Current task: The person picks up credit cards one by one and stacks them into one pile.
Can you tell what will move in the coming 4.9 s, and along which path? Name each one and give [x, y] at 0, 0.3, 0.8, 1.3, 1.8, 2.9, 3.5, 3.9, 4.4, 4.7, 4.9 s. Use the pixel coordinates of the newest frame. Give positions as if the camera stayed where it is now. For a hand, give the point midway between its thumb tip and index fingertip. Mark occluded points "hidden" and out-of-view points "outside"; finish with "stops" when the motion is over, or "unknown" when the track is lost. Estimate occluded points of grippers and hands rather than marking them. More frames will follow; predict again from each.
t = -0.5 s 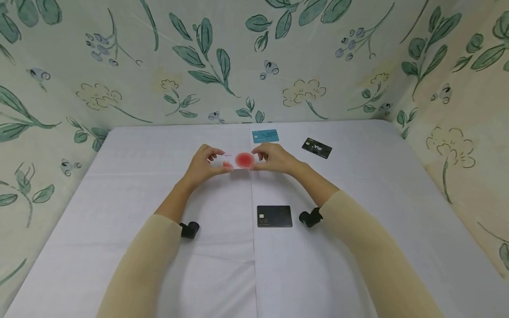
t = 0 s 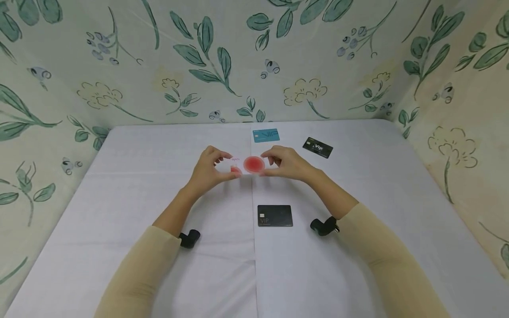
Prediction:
white card with red circles: [248, 166] [252, 169] [260, 179] [268, 190] [276, 199] [275, 211] stops
left hand: [240, 166] [243, 170] [249, 180] [258, 192] [266, 202] [264, 212] [265, 217] stops
right hand: [265, 167] [270, 171] [278, 181] [288, 192] [297, 203] [293, 215] stops

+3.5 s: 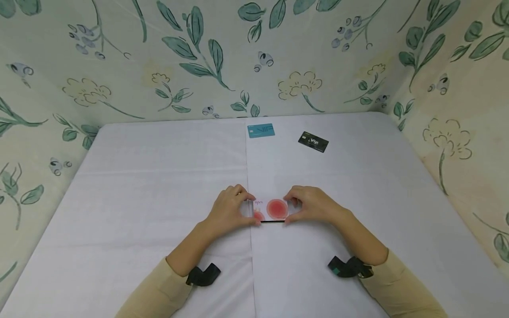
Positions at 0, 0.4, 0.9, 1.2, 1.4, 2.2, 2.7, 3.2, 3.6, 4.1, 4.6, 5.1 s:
left hand: [261, 214] [261, 214] [261, 214] [261, 214] [262, 214] [275, 188] [283, 172] [290, 160] [298, 151] [302, 141] [305, 151] [305, 153]
right hand: [289, 214] [289, 215] [289, 215] [289, 214] [288, 212] [295, 188] [304, 172] [317, 160] [322, 150] [324, 148] [323, 149] [319, 156]

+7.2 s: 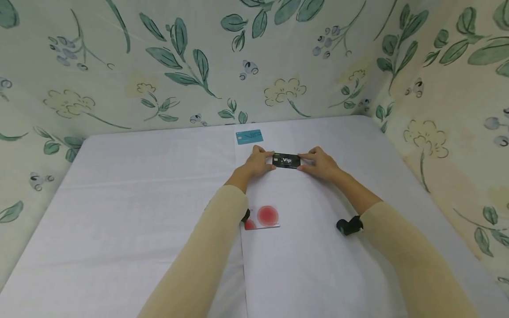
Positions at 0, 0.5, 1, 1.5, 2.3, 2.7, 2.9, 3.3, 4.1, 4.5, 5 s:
black card with white Vip lettering: [286, 161] [286, 162] [286, 161] [284, 165] [276, 169] [271, 172] [269, 175] [265, 182] [263, 203] [263, 210] [262, 214]
left hand: [279, 158] [278, 160] [278, 160] [276, 164] [267, 170] [263, 175] [260, 178] [256, 187] [253, 209] [252, 217] [252, 221]
right hand: [303, 161] [304, 161] [303, 161] [299, 166] [291, 170] [288, 174] [285, 177] [281, 183] [280, 203] [280, 211] [279, 214]

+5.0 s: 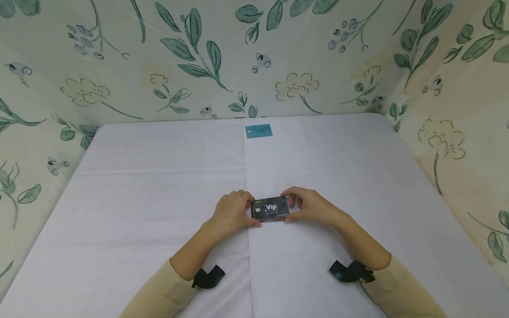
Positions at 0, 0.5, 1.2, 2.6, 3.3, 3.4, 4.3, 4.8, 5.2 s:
left hand: [260, 215] [260, 214] [260, 214] [246, 185] [246, 165] [247, 163] [258, 147] stops
right hand: [287, 209] [286, 212] [285, 213] [291, 182] [286, 165] [286, 163] [273, 142] stops

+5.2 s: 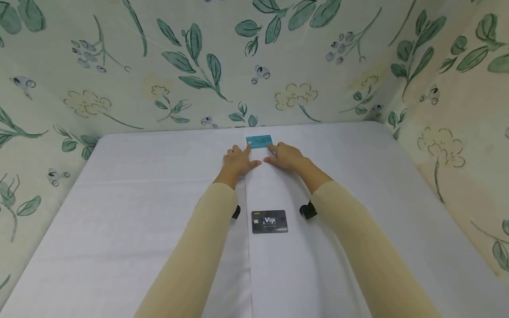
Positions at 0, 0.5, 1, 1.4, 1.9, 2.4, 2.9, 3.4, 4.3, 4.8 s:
light blue VIP card: [259, 141] [259, 145] [260, 150] [260, 154] [261, 153] [263, 157] [264, 159] [264, 160] [263, 165] [265, 168]
left hand: [259, 152] [258, 155] [257, 160] [255, 162] [256, 154] [257, 156] [257, 158] [256, 159] [257, 164] [259, 167]
right hand: [270, 152] [270, 150] [272, 156] [274, 158] [274, 153] [275, 156] [277, 157] [277, 160] [277, 165] [279, 170]

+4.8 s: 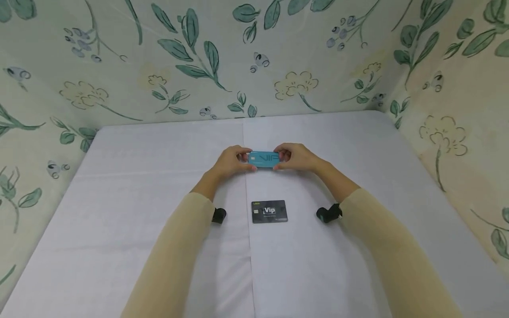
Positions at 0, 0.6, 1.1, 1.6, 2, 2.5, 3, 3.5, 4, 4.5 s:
light blue VIP card: [264, 159] [269, 164] [269, 170] [269, 179] [270, 192] [271, 202] [271, 208] stops
left hand: [258, 159] [262, 164] [261, 171] [260, 182] [260, 195] [259, 207] [260, 212] stops
right hand: [278, 161] [285, 165] [285, 172] [286, 181] [289, 193] [290, 204] [288, 211] [286, 213] stops

